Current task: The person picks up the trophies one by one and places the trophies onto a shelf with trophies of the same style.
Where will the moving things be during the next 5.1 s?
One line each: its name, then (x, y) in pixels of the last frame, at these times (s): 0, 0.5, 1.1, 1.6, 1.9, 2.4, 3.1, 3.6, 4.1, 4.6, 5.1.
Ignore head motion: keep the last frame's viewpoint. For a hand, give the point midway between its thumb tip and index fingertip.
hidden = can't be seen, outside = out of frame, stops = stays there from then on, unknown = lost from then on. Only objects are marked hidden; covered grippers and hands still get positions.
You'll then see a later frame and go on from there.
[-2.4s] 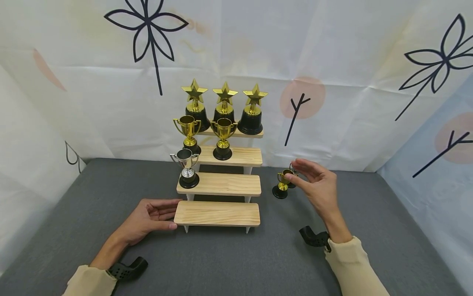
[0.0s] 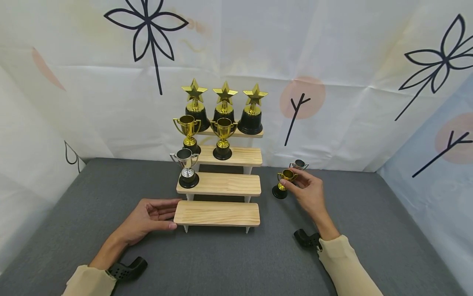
small gold cup trophy: (284, 183) (284, 184) (286, 180) (289, 177) (290, 176) (292, 174) (293, 174) (293, 176) (293, 176) stops
right hand: (285, 175) (285, 175) (289, 172) (291, 168) (293, 167) (295, 166) (297, 166) (297, 167) (297, 168) stops

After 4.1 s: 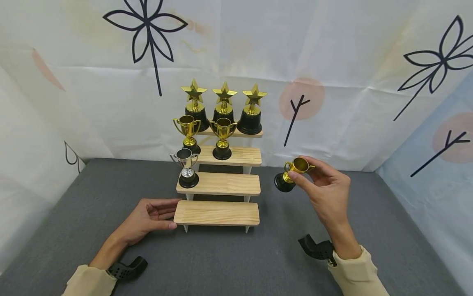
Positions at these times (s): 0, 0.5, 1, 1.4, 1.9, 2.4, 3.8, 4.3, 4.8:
small gold cup trophy: (292, 175) (290, 176) (288, 176) (287, 172) (282, 167) (274, 164) (264, 152) (262, 150) (260, 148)
right hand: (296, 167) (294, 168) (293, 169) (290, 165) (284, 159) (276, 155) (264, 142) (262, 139) (260, 138)

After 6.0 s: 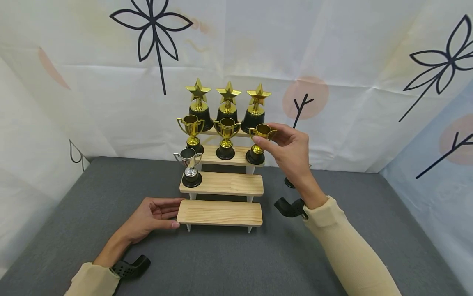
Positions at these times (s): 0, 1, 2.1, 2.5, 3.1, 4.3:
right hand: (258, 132) (255, 130) (253, 129) (254, 129) (261, 133) (275, 158)

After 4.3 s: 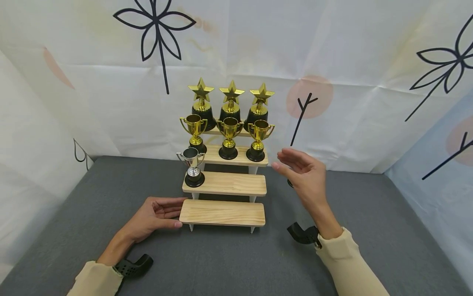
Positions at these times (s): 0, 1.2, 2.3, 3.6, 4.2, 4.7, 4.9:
small silver cup trophy: (290, 183) (290, 183) (290, 183) (290, 183) (290, 183) (299, 175) (298, 175)
right hand: (278, 158) (288, 161) (307, 157) (309, 162) (305, 165) stops

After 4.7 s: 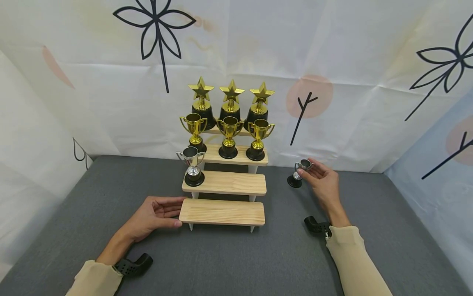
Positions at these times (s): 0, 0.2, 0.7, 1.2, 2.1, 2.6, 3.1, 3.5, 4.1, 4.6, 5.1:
small silver cup trophy: (299, 173) (299, 174) (299, 173) (299, 174) (298, 171) (297, 169) (296, 167) (295, 166) (293, 167) (289, 169) (284, 172)
right hand: (304, 165) (304, 165) (304, 166) (304, 167) (303, 163) (301, 161) (301, 159) (300, 158) (299, 159) (294, 161) (288, 165)

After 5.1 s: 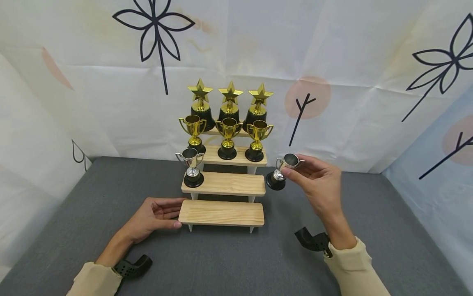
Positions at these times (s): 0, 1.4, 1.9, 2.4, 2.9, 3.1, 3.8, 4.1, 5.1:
small silver cup trophy: (282, 172) (259, 175) (247, 172) (236, 169) (231, 169) stops
right hand: (287, 165) (261, 168) (249, 164) (236, 159) (229, 160) (228, 161) (226, 162) (225, 162) (231, 163)

